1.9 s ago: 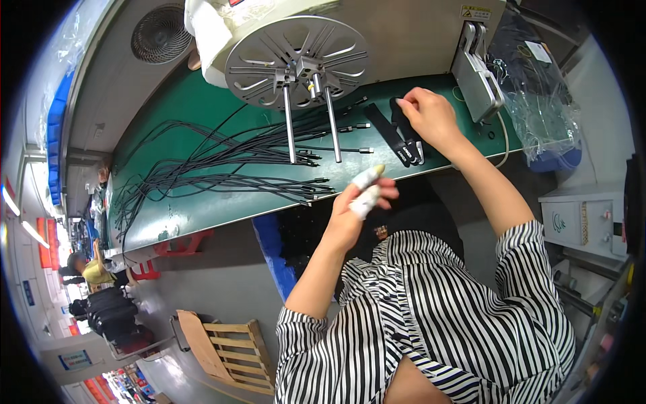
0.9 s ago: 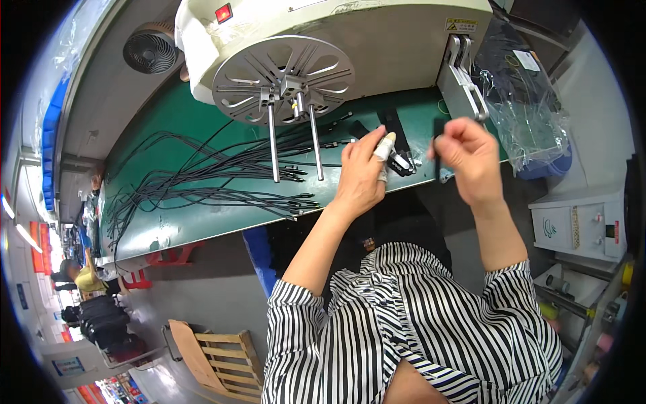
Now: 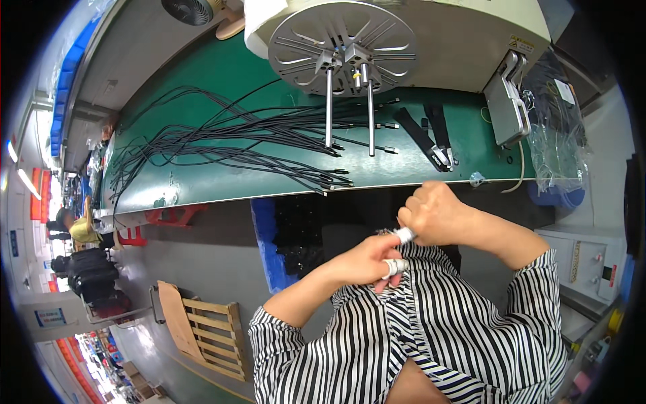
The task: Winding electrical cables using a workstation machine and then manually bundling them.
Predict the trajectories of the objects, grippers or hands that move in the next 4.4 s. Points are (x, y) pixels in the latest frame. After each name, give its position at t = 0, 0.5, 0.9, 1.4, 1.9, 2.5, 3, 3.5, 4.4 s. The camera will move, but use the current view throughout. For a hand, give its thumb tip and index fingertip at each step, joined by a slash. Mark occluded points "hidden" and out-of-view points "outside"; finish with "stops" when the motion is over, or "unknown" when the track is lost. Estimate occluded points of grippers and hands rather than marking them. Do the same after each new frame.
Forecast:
black USB cable: hidden hidden (323, 146) (312, 170) (311, 173) (313, 174) (283, 129) (341, 91) (351, 108)
black velcro strap: (427, 190) (426, 187) (425, 185) (393, 184) (384, 189) (373, 193) hidden hidden hidden
left hand: (402, 263)/(412, 243) (385, 219)/(395, 210) (381, 158)/(378, 146) (357, 187)/(364, 184) (360, 192)/(365, 180) (355, 199)/(368, 184) (325, 146)/(347, 120) (308, 127)/(308, 124) (288, 146)/(292, 138)
right hand: (412, 225)/(416, 218) (406, 222)/(411, 198) (423, 189)/(422, 202) (396, 188)/(391, 205) (383, 196)/(388, 209) (374, 202)/(377, 185) (385, 133)/(393, 127) (399, 94)/(406, 87) (419, 133)/(419, 125)

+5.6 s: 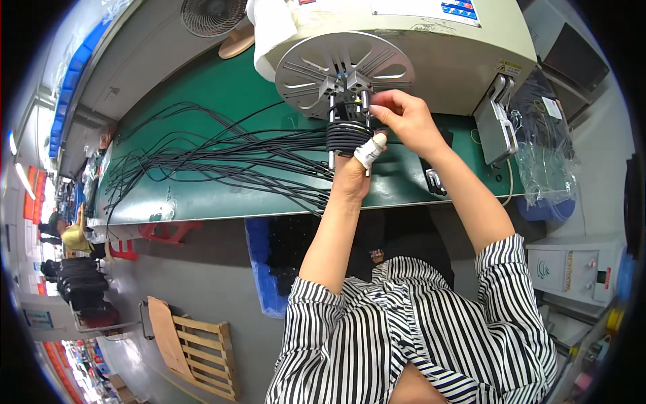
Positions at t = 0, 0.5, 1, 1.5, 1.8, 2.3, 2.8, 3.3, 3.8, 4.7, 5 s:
black USB cable: (348, 137) (343, 191) (364, 233) (382, 272) (362, 233) (378, 286) (352, 276) (380, 239) (378, 231) (310, 281) hidden
black velcro strap: hidden hidden hidden hidden hidden (385, 270) (388, 285) (377, 250) (374, 241) hidden hidden
left hand: (373, 140)/(369, 124) (380, 193)/(383, 184) (409, 320)/(419, 297) (408, 286)/(410, 263) (387, 258)/(381, 254) (396, 300)/(395, 285) (367, 294)/(371, 290) (378, 253)/(369, 244) (374, 242)/(365, 242) (303, 268)/(275, 261) (361, 273)/(347, 246)
right hand: (377, 108)/(376, 107) (407, 204)/(405, 187) (387, 303)/(397, 298) (374, 298)/(373, 280) (387, 254)/(392, 249) (392, 278)/(391, 272) (404, 293)/(421, 288) (380, 260)/(391, 263) (372, 250)/(383, 254) (354, 266)/(352, 235) (359, 276)/(356, 269)

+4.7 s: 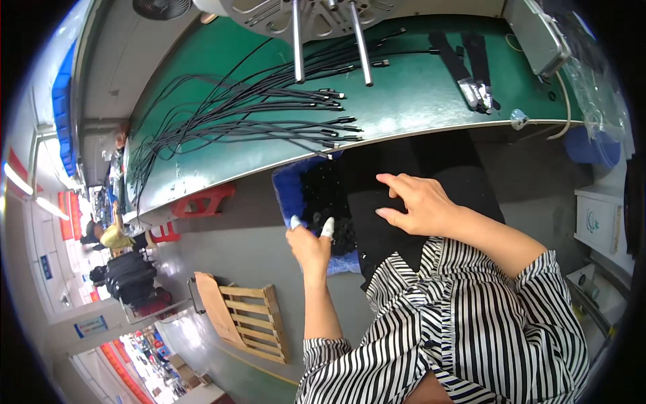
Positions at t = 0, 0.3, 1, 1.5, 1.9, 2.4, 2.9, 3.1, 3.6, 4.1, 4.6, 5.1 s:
black USB cable: hidden hidden hidden hidden hidden hidden hidden (270, 133) (297, 136) (314, 135) (250, 114) (296, 39)
black velcro strap: hidden hidden hidden hidden hidden (477, 50) (562, 132) (492, 117) (428, 122) (416, 134) (398, 85) hidden
left hand: (330, 221)/(298, 216) (396, 223)/(378, 190) (432, 242)/(437, 194) (416, 255)/(420, 248) (429, 114)/(444, 91) (432, 98)/(442, 78) (366, 109)/(370, 82) (330, 136)/(328, 119) (373, 139)/(363, 121) (396, 147)/(389, 127) (357, 104)/(372, 77) (297, 68)/(292, 62)
right hand: (385, 216)/(379, 175) (393, 227)/(389, 218) (437, 197)/(432, 172) (436, 248)/(439, 239) (457, 38)/(451, 22) (471, 8)/(470, 6) (567, 109)/(552, 70) (493, 109)/(486, 95) (427, 109)/(420, 104) (422, 133)/(416, 123) (414, 90)/(431, 80) (377, 18)/(390, 11)

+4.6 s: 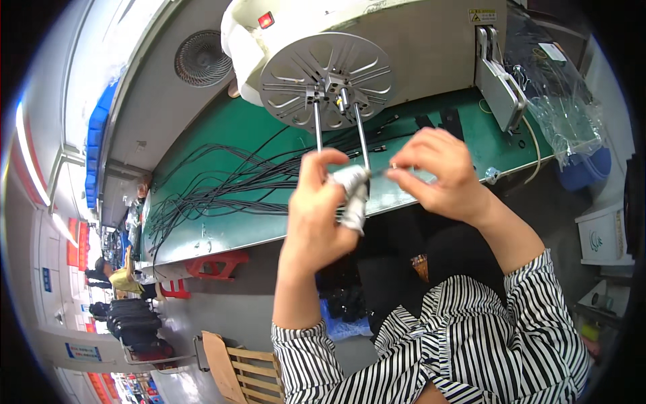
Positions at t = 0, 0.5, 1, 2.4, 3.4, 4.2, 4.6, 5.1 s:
black USB cable: (283, 197) (309, 130) (322, 125) (332, 138) hidden (392, 247) (420, 240) (409, 316)
black velcro strap: (382, 174) hidden hidden hidden hidden (418, 248) (422, 274) (425, 300)
left hand: (355, 189)/(363, 170) (311, 156)/(306, 150) (314, 179)/(314, 169) (351, 140)/(353, 125) (444, 300)/(446, 273) (427, 263)/(419, 254) (416, 255)/(405, 247) (435, 331)/(428, 322)
right hand: (393, 176)/(403, 167) (369, 116)/(379, 106) (402, 155)/(403, 150) (376, 170)/(362, 157) (407, 319)/(405, 276) (407, 240)/(397, 214) (425, 283)/(425, 272) (439, 304)/(444, 296)

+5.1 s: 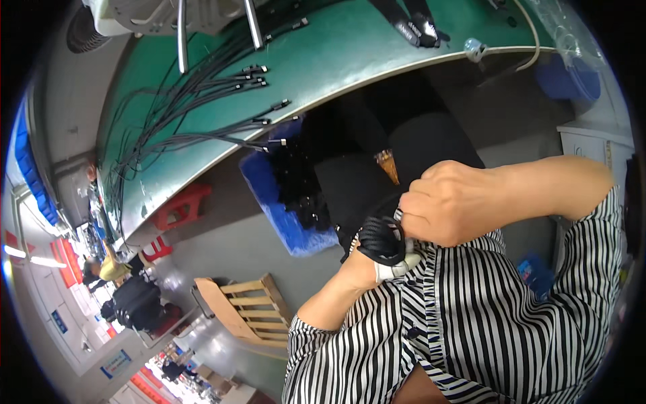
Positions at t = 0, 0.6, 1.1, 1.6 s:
black USB cable: (382, 239) (383, 186) (404, 165) (402, 172)
left hand: (417, 258)/(406, 246) (386, 198)/(375, 188) (402, 191)/(384, 181) (387, 179)/(375, 181)
right hand: (419, 227)/(426, 217) (399, 231)/(418, 230) (404, 200)/(393, 177) (396, 188)/(399, 177)

